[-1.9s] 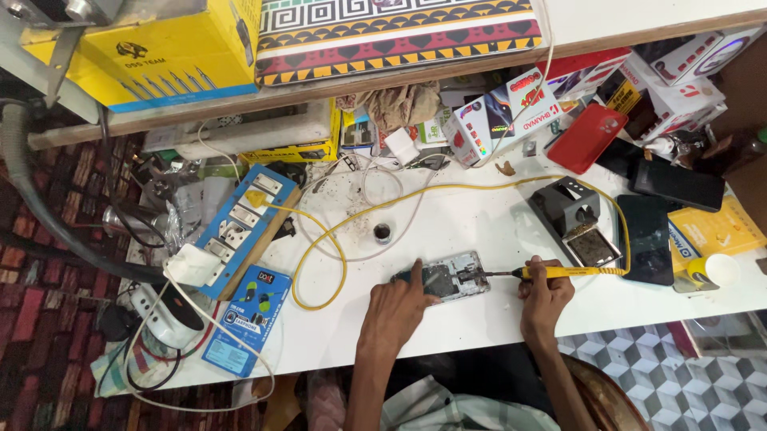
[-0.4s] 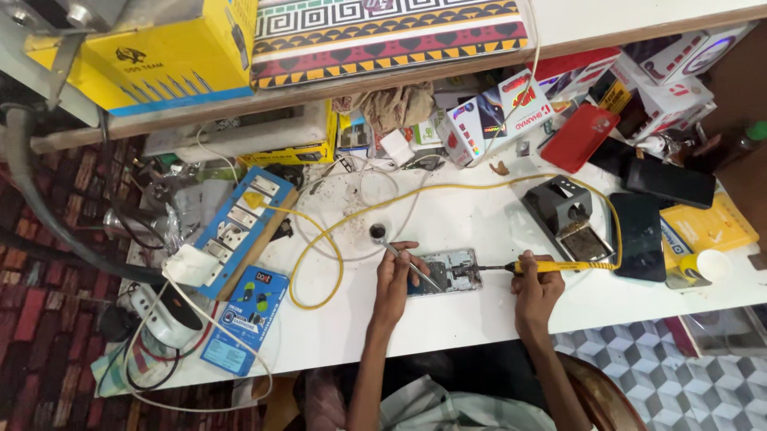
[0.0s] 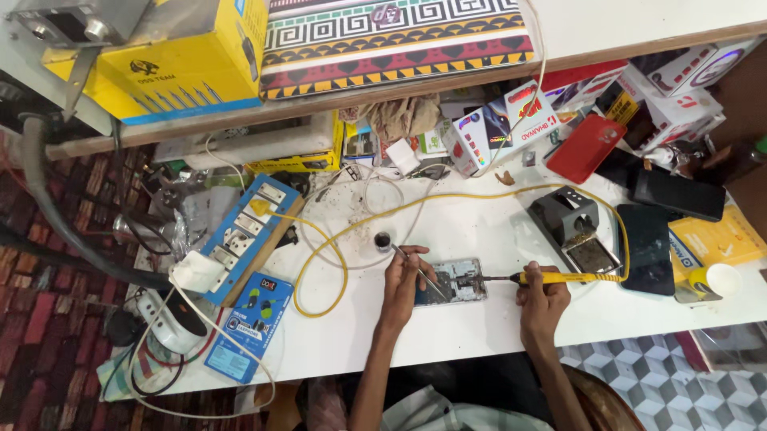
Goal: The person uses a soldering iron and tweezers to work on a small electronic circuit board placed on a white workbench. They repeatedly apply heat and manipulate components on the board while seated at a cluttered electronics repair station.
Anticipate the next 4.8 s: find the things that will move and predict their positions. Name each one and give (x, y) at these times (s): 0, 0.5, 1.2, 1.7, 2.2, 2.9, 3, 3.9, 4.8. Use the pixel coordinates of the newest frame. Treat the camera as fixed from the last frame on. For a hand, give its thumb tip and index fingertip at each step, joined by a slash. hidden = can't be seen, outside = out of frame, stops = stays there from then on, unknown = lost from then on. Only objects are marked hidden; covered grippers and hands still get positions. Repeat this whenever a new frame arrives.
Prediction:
yellow soldering iron: (551, 278) (551, 276) (553, 273) (563, 279) (579, 286) (570, 283) (570, 281) (562, 275) (554, 277)
metal tweezers: (418, 271) (414, 273) (413, 274) (413, 274) (419, 246) (400, 256) (403, 260) (407, 272) (409, 278)
left hand: (413, 253)/(425, 251) (405, 259)/(417, 267) (408, 264)/(419, 271) (416, 272)/(427, 275) (408, 238)/(419, 241) (397, 250)/(411, 253) (399, 256)/(411, 258) (414, 271)/(421, 275) (413, 272)/(420, 274)
right hand: (535, 264)/(524, 274) (535, 264)/(527, 272) (538, 261)/(531, 270) (557, 265)/(549, 274) (579, 273)/(569, 279) (564, 267)/(556, 278) (559, 267)/(553, 277) (550, 262)/(542, 273) (542, 264)/(531, 277)

